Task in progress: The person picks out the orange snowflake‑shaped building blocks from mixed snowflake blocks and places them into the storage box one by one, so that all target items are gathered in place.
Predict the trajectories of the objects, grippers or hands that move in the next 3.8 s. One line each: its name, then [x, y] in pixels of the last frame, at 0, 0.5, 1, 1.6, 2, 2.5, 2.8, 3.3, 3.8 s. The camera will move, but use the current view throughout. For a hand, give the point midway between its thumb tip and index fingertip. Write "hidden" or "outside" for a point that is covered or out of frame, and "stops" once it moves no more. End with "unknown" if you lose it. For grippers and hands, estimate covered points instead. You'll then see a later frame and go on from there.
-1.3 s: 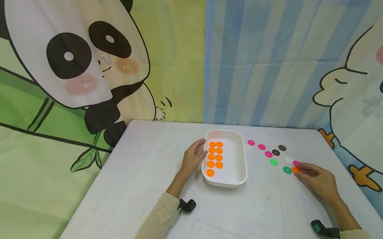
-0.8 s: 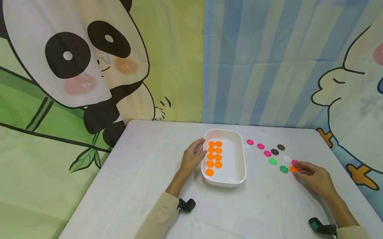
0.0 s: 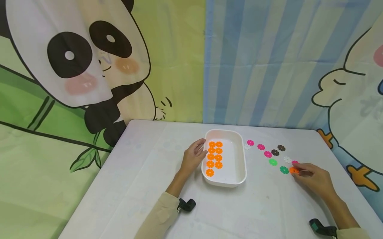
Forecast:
orange snowflake block: [294, 171] [294, 171] [293, 166] [258, 157] [236, 159] [220, 166] [218, 171] stops
right hand: [294, 172] [295, 173] [294, 167] [259, 158] [236, 160] [219, 168] [216, 173] stops

